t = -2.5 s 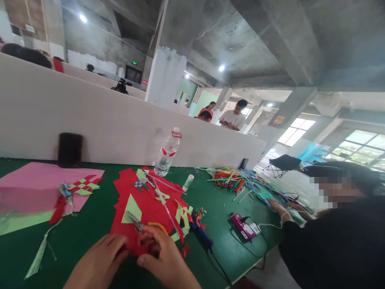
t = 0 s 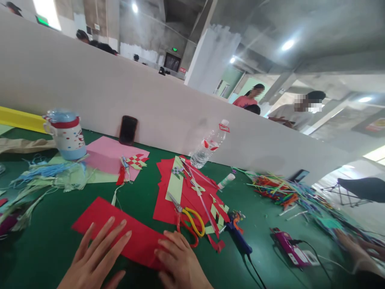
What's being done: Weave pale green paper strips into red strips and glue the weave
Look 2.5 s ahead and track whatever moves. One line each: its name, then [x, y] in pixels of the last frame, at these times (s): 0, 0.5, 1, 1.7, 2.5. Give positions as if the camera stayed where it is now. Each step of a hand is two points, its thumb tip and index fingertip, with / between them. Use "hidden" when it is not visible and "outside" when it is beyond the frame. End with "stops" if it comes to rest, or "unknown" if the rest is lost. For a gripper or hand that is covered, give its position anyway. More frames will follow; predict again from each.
red paper sheet folded into a strip: [123, 234] [119, 253] [116, 251] [121, 247] [122, 246]
left hand: [120, 260]/[131, 236] [127, 267]/[137, 237] [130, 266]/[137, 233] [137, 256]/[140, 234] [136, 265]/[144, 255]

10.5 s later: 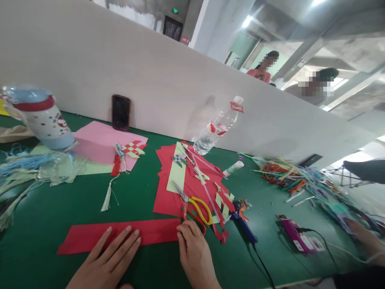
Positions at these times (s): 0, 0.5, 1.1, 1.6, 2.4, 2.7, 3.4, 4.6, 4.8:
red paper sheet folded into a strip: [123, 236] [122, 235] [125, 234] [126, 234] [130, 236] [131, 234] [131, 234] [152, 208] [148, 186]
left hand: [134, 274]/[143, 242] [133, 274]/[143, 243] [103, 267]/[116, 238] [94, 254]/[108, 243] [87, 240]/[105, 239] [92, 231]/[107, 232] [105, 229]/[108, 231] [149, 212]/[146, 219] [151, 189]/[147, 198]
right hand: [183, 231]/[176, 232] [150, 254]/[145, 241] [148, 260]/[142, 241] [147, 254]/[143, 241] [161, 232]/[155, 234] [162, 228]/[158, 230] [163, 227]/[160, 230] [164, 194]/[165, 196] [182, 161]/[182, 151]

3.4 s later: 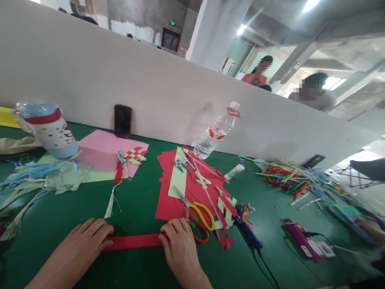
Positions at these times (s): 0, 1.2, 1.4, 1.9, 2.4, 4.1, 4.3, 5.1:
red paper sheet folded into a strip: [134, 242] [154, 213] [149, 192] [148, 193] [154, 192] [159, 193] [162, 195] [155, 191]
left hand: [107, 237]/[111, 239] [150, 218]/[148, 225] [152, 194]/[149, 204] [148, 197]/[149, 200] [152, 200]/[153, 211] unknown
right hand: [165, 234]/[162, 236] [165, 200]/[166, 201] [181, 166]/[181, 156] [149, 180]/[146, 189] [163, 170]/[158, 177] [167, 170]/[162, 174] [176, 165]/[169, 169] [174, 166]/[158, 172]

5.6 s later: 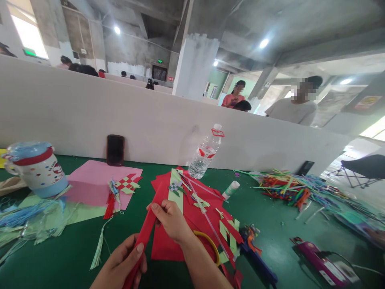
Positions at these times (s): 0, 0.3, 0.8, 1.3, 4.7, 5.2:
red paper sheet folded into a strip: [146, 229] [148, 228] [156, 226] [157, 226] [146, 232] [153, 231]
left hand: [145, 240]/[144, 252] [146, 242]/[147, 255] [148, 249]/[151, 263] [148, 250]/[149, 264] unknown
right hand: [152, 201]/[147, 210] [151, 202]/[146, 211] [167, 191]/[161, 198] [172, 188]/[163, 194] [146, 209]/[139, 221] [161, 195]/[154, 209]

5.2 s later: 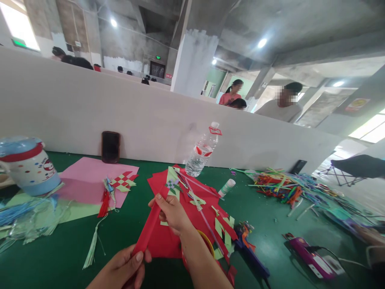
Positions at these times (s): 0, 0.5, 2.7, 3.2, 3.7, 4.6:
scissors with red and yellow handles: [202, 241] [202, 241] [202, 241] [188, 246] [151, 231] [151, 229]
red paper sheet folded into a strip: [149, 229] [149, 228] hidden [128, 225] [133, 227] [128, 234]
green and red paper offcut: [224, 230] [224, 230] [228, 237] [225, 234] stops
right hand: [156, 192]/[150, 207] [159, 189]/[151, 201] [233, 218]/[225, 218] [197, 259]/[189, 235] [161, 246]/[157, 223] [175, 217]/[169, 214]

